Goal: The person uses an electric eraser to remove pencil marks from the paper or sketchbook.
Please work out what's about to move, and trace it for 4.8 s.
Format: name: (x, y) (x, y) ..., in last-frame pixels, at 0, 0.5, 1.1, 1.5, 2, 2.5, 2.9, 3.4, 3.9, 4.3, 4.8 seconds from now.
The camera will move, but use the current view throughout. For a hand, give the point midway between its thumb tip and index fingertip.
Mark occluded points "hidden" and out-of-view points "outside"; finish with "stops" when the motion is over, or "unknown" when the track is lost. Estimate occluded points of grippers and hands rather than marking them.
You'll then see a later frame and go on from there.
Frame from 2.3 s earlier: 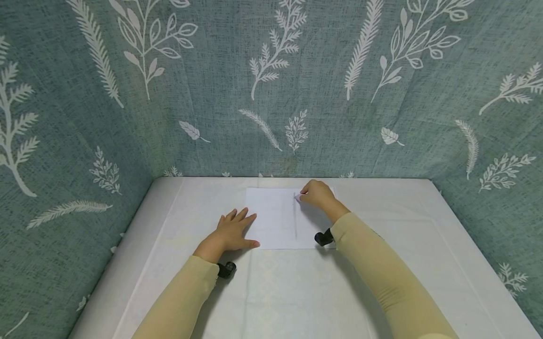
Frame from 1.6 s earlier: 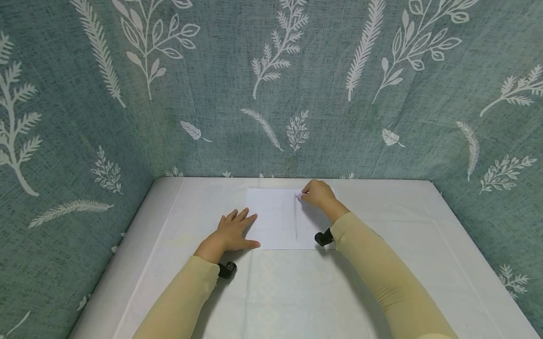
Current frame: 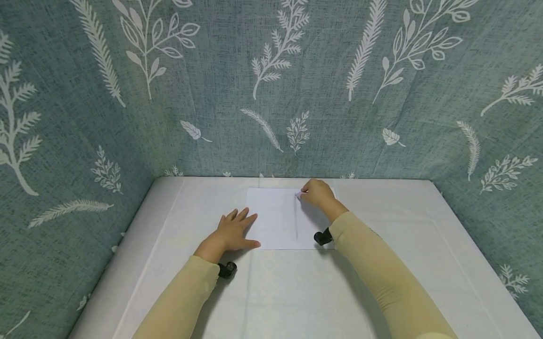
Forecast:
right hand: (294, 193) (293, 193) (295, 192) (294, 193) (294, 191) (293, 192) (293, 192) (296, 193) (301, 195) (303, 200) (299, 197)

